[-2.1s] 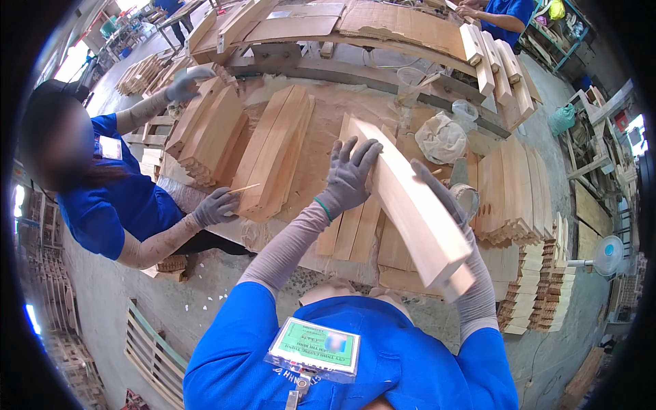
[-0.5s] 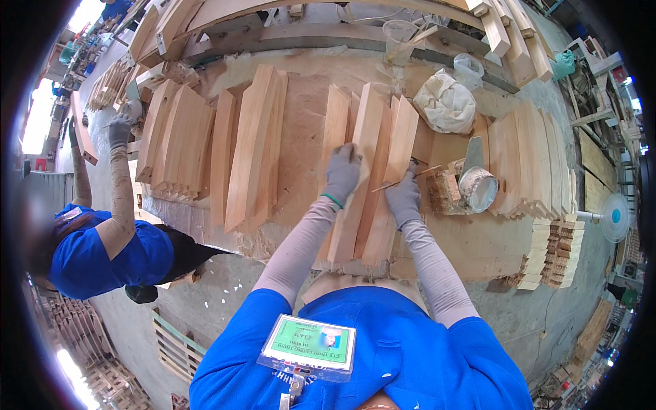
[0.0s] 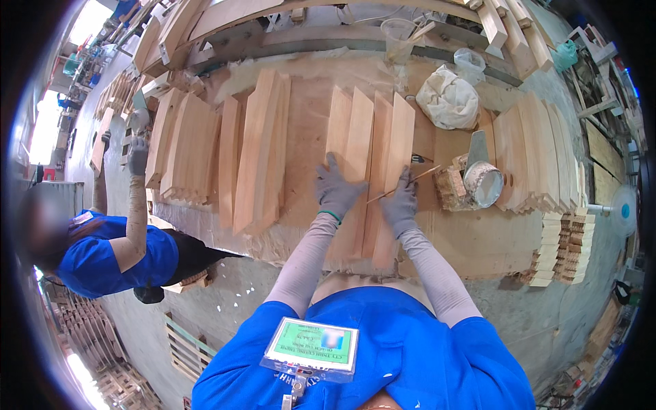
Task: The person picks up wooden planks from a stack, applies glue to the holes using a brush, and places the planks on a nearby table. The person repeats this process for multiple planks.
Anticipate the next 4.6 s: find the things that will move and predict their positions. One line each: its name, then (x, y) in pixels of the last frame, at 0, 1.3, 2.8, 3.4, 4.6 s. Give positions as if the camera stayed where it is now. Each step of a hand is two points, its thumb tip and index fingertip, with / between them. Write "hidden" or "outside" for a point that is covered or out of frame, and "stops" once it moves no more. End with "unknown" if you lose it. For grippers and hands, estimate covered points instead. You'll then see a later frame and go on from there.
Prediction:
thin wooden glue stick: (404, 184) (486, 219) hidden hidden hidden
left hand: (366, 185)/(327, 155) (309, 282)/(300, 272) outside outside outside
right hand: (378, 192)/(408, 166) (483, 240)/(482, 238) outside outside outside

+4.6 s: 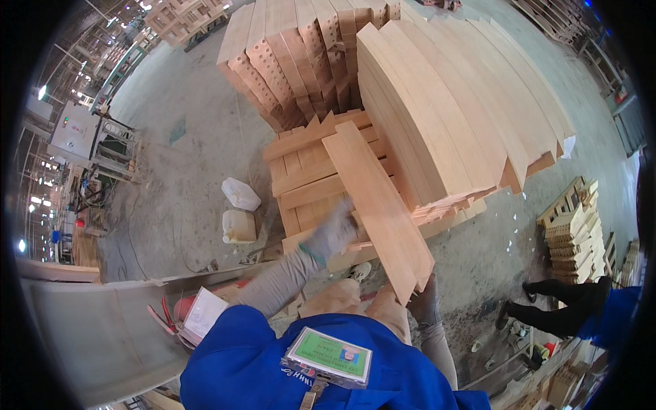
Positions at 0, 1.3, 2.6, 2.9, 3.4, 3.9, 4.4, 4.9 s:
bundle of curved wooden planks: (379, 210) (384, 253) outside outside outside outside outside outside
left hand: (346, 195)/(358, 193) (333, 155)/(346, 164) (533, 365)/(519, 365) (531, 387)/(517, 388) outside outside outside outside
right hand: (432, 274)/(414, 271) (439, 295)/(431, 283) outside outside outside outside outside outside

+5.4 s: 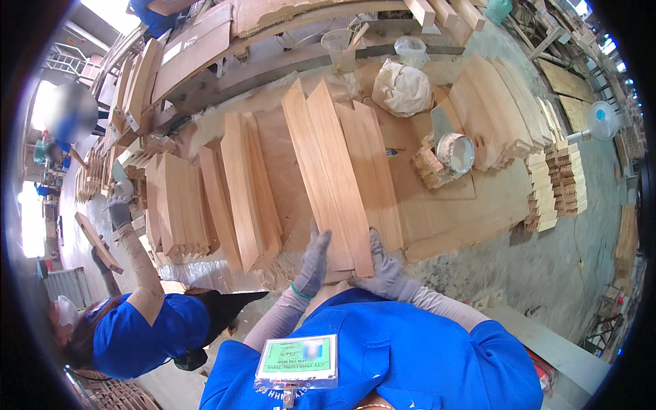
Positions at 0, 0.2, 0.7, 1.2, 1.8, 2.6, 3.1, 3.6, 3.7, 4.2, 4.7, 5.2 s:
left hand: (325, 229)/(318, 213) (338, 233)/(324, 217) (327, 301)/(320, 289) (401, 346)/(387, 342) (448, 384)/(438, 381) outside outside outside outside outside outside outside
right hand: (354, 282)/(374, 231) (353, 277)/(376, 229) (387, 213)/(396, 188) (388, 204)/(383, 187) (383, 257)/(377, 247) outside outside outside outside outside outside outside

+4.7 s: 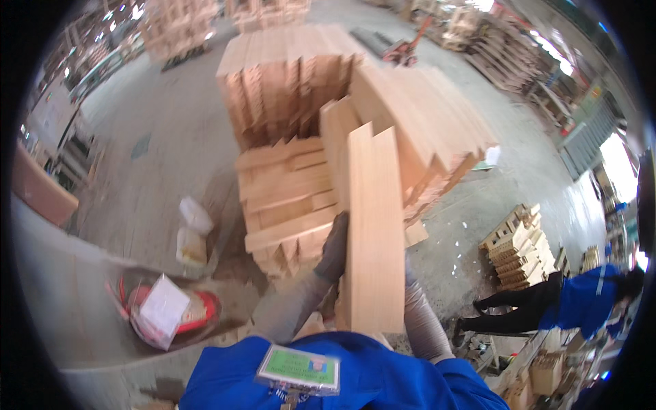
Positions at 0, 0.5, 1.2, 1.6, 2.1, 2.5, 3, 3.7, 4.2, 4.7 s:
bundle of curved wooden planks: (374, 228) (446, 255) outside hidden hidden hidden hidden hidden hidden hidden
left hand: (349, 223)/(360, 222) (404, 250)/(417, 251) (536, 370)/(530, 379) outside outside outside outside outside outside outside
right hand: (401, 240)/(382, 232) (442, 273)/(437, 255) outside/(522, 404) outside outside outside outside outside outside outside

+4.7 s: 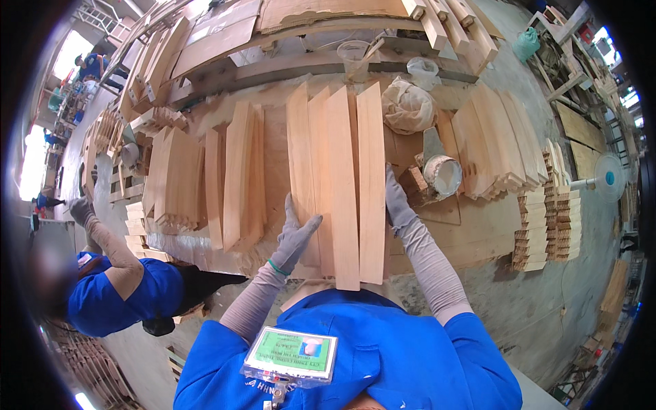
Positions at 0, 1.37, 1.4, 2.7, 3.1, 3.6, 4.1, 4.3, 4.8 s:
bundle of curved wooden planks: (354, 187) (347, 182) (344, 184) (357, 188) (353, 184) (332, 180) (331, 196) (337, 201) (337, 201)
left hand: (320, 217)/(288, 196) (311, 215)/(286, 193) (311, 215)/(286, 193) (328, 217)/(302, 191) (334, 216)/(329, 191) (310, 233)/(287, 213) (321, 249)/(283, 236) (332, 303)/(304, 300) (398, 389)/(391, 392)
right hand: (390, 169)/(377, 167) (374, 170)/(363, 176) (374, 172)/(363, 177) (374, 179)/(394, 163) (346, 225)/(377, 187) (293, 197)/(315, 167) (367, 259)/(360, 234) (378, 287)/(364, 275) (353, 372)/(349, 373)

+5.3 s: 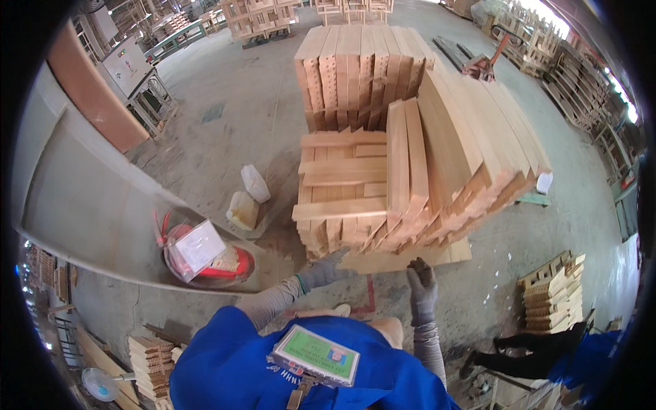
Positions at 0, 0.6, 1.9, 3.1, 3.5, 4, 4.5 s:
bundle of curved wooden planks: (407, 159) (403, 154) (401, 185) (483, 337) hidden hidden hidden
left hand: (353, 277)/(346, 248) (377, 190)/(388, 192) (379, 207)/(387, 211) (477, 239)/(483, 246) outside unknown
right hand: (411, 273)/(418, 259) (415, 198)/(404, 196) (409, 201)/(393, 206) (480, 359)/(469, 343) outside unknown

